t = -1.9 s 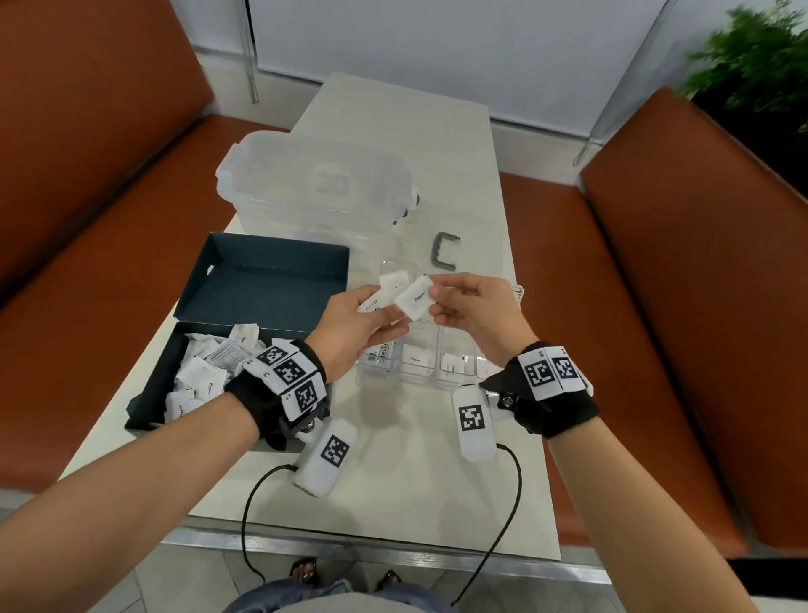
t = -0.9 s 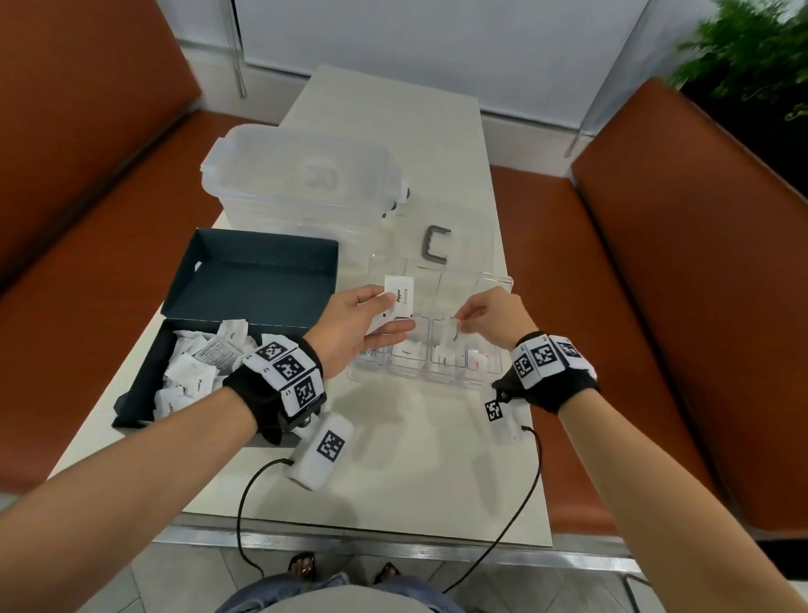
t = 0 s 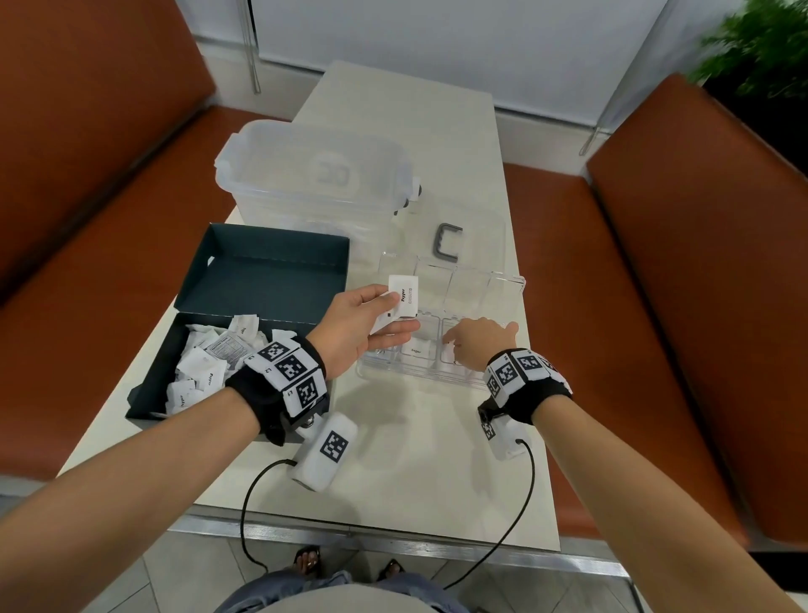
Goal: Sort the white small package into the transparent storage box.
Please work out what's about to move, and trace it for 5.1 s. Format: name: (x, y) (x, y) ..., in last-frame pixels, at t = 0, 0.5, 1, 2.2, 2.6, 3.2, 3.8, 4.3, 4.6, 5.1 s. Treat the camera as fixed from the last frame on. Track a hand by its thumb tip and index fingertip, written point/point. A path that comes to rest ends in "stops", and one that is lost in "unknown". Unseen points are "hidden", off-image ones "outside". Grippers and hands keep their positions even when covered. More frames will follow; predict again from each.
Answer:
small white sachet: (403, 294) (409, 307) (409, 305) (450, 302) (455, 349) (451, 354) hidden hidden hidden hidden
left hand: (399, 295)/(407, 297) (404, 304)/(407, 296) (386, 271)/(414, 294) (404, 304)/(412, 306) (397, 325)/(407, 320) (393, 325)/(404, 320) (316, 301)/(328, 296) (222, 361)/(239, 346) (229, 385)/(247, 357) (225, 388)/(255, 360)
right hand: (461, 347)/(439, 340) (452, 295)/(438, 288) (429, 297)/(426, 292) (465, 287)/(463, 283) (466, 334)/(456, 338) (449, 347)/(440, 342) (392, 319)/(380, 321) (294, 385)/(287, 362) (275, 407)/(275, 375) (288, 403)/(286, 385)

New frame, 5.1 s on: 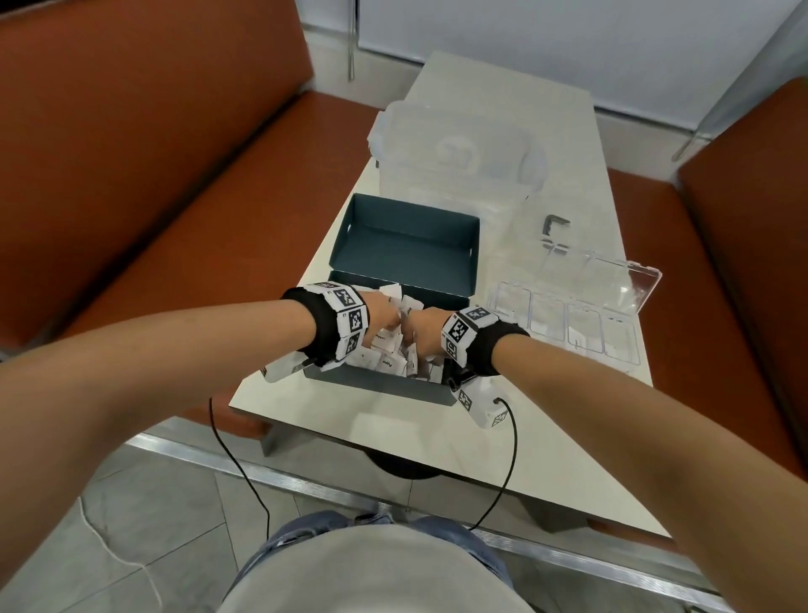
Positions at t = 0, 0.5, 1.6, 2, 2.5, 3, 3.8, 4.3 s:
bunch of white sachets: hidden hidden (407, 259) (423, 261) (445, 269) (488, 269) (525, 255) (475, 243)
small white sachet: hidden hidden (443, 283) (458, 288) (480, 297) (540, 315) hidden hidden
white sachet with red print: hidden hidden hidden hidden hidden (519, 288) (561, 274) (512, 259)
left hand: (373, 342)/(392, 322) (392, 331)/(386, 306) (404, 244)/(427, 248) (424, 247)/(460, 245) (461, 266)/(461, 263) (506, 270)/(508, 268) (545, 252)/(541, 252) (494, 239)/(490, 236)
right hand: (420, 365)/(413, 350) (419, 339)/(426, 332) (434, 266)/(447, 262) (444, 275)/(450, 270) (466, 285)/(469, 282) (540, 312)/(528, 301) (653, 291)/(639, 300) (560, 302)/(555, 301)

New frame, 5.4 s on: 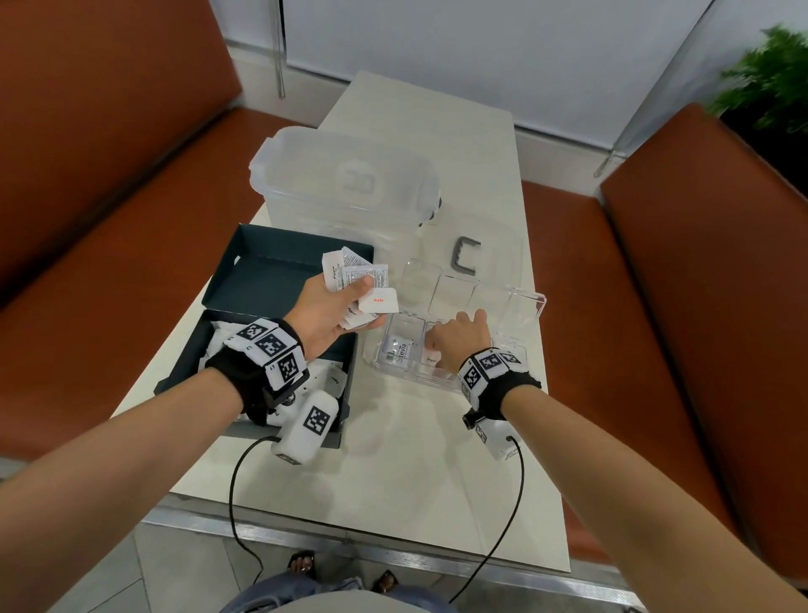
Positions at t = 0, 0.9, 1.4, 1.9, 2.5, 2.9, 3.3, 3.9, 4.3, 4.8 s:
bunch of white sachets: (355, 283) (404, 293) (445, 302) (433, 302) (433, 305) (421, 302) (386, 295) (339, 290) stops
white sachet with red print: (379, 301) (428, 316) (521, 362) (505, 371) (512, 379) (512, 379) hidden hidden hidden hidden
white Stevia sachet: hidden hidden hidden (445, 299) (446, 305) (460, 304) (447, 301) (400, 340) (399, 345) (396, 345)
left hand: (371, 279)/(374, 276) (423, 291)/(426, 290) (466, 300)/(463, 297) (451, 299)/(452, 293) (457, 310)/(456, 302) (440, 290)/(447, 294) (404, 282)/(410, 286) (355, 277)/(362, 282) (348, 282)/(355, 286) (350, 281)/(357, 284)
right hand: (439, 356)/(432, 342) (443, 315)/(448, 316) (528, 345)/(524, 346) (510, 361)/(494, 361) (482, 303)/(479, 294) (478, 309)/(477, 302) (461, 301)/(462, 280) (410, 321)/(406, 320) (405, 328)/(401, 329) (402, 342)/(399, 335)

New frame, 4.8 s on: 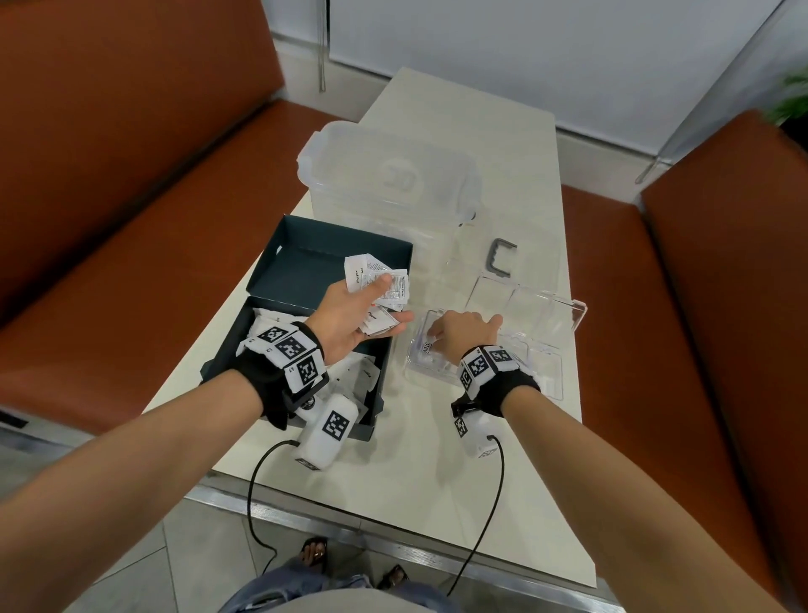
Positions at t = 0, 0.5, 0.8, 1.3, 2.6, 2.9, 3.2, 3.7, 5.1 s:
bunch of white sachets: (377, 288) (398, 293) (400, 294) (393, 292) (390, 299) (391, 298) (396, 296) (402, 298) (385, 295)
white Stevia sachet: hidden (413, 290) (439, 295) (456, 307) (430, 342) (431, 340) (434, 346) (436, 349) hidden
white Stevia sachet: hidden hidden hidden (415, 293) (412, 299) (413, 298) (418, 298) (429, 303) (432, 339)
left hand: (392, 277)/(397, 281) (420, 283)/(423, 285) (415, 279)/(426, 285) (402, 279)/(410, 282) (400, 286)/(404, 288) (400, 284)/(406, 287) (405, 284)/(411, 285) (421, 290)/(427, 290) (404, 293)/(405, 285)
right hand: (435, 341)/(431, 333) (427, 284)/(429, 277) (460, 294)/(458, 287) (466, 304)/(466, 285) (423, 349)/(435, 337) (432, 346)/(437, 335) (447, 337)/(435, 328) (433, 298)/(435, 288) (444, 329)/(437, 326)

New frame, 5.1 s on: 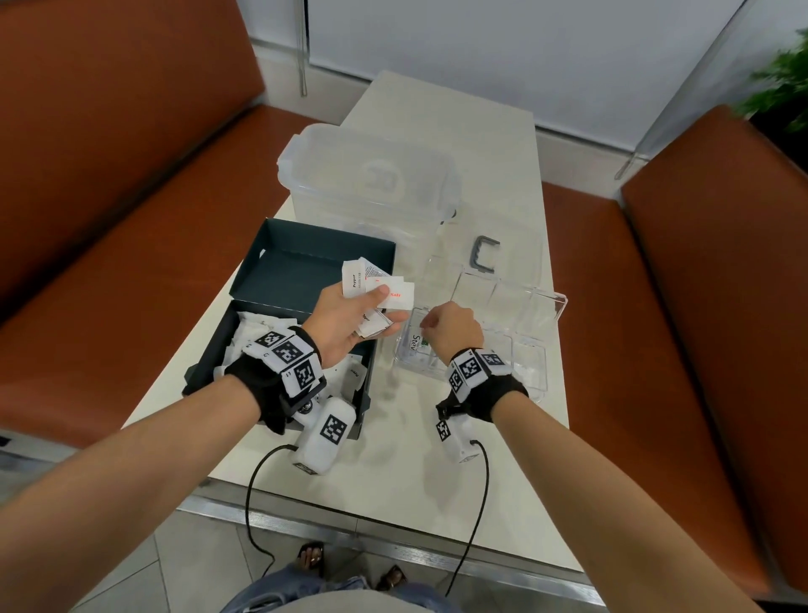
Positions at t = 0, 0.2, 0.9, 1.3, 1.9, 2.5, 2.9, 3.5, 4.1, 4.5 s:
bunch of white sachets: (369, 293) (370, 294) (400, 298) (444, 304) (475, 310) (470, 307) (465, 312) (458, 311) (448, 312) (448, 312)
white sachet with red print: (396, 294) (397, 295) (435, 300) (489, 309) (510, 323) (536, 332) (525, 369) (523, 370) stops
white Stevia sachet: hidden hidden hidden hidden hidden (490, 295) (486, 302) (477, 302) (468, 303) (469, 303)
small white sachet: (352, 277) (353, 277) (389, 277) (435, 284) (476, 287) (468, 287) (460, 292) (452, 290) (443, 293) (445, 292)
left hand: (387, 291)/(388, 283) (388, 291)/(389, 282) (423, 292)/(426, 290) (465, 303)/(467, 297) (504, 302)/(507, 310) (494, 305)/(490, 310) (488, 309)/(484, 313) (479, 308)/(478, 313) (471, 307)/(471, 313) (472, 306)/(471, 312)
right hand: (429, 325)/(422, 323) (429, 329)/(425, 320) (438, 305)/(442, 289) (507, 311)/(500, 299) (523, 323)/(526, 331) (547, 337)/(543, 329) (544, 362)/(538, 354) (537, 367)/(529, 367) (518, 374)/(511, 357) (532, 357)/(525, 364)

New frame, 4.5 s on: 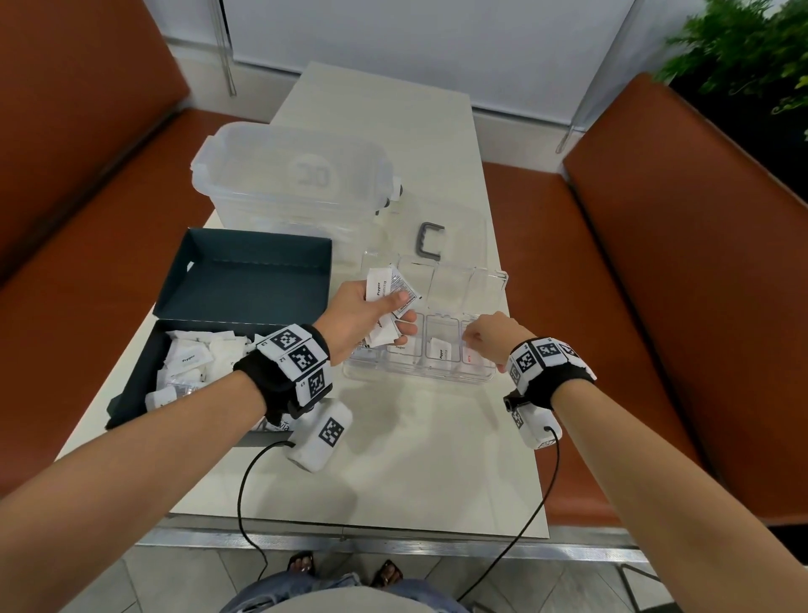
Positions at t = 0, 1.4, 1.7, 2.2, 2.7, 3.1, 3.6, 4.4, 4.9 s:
bunch of white sachets: (385, 303) (348, 308) (312, 300) (302, 309) (316, 314) (345, 316) (352, 319) (355, 335) (365, 333)
white Stevia sachet: (404, 292) (389, 291) (370, 309) (362, 334) (361, 342) (361, 342) (361, 342) hidden hidden
small white sachet: (379, 283) (348, 279) (303, 269) (291, 279) (295, 285) (332, 292) (361, 290) (379, 298) (407, 296)
left hand: (408, 294)/(408, 300) (376, 289)/(379, 303) (330, 274)/(343, 289) (317, 283)/(331, 296) (320, 287)/(335, 290) (349, 304)/(351, 285) (371, 303)/(369, 295) (381, 306)/(387, 307) (389, 303)/(393, 309)
right hand: (480, 337)/(475, 344) (398, 272)/(396, 261) (380, 287)/(378, 286) (371, 325)/(366, 317) (346, 284)/(351, 287) (367, 307)/(359, 304) (388, 305)/(382, 299) (392, 303)/(398, 292) (414, 276)/(407, 272)

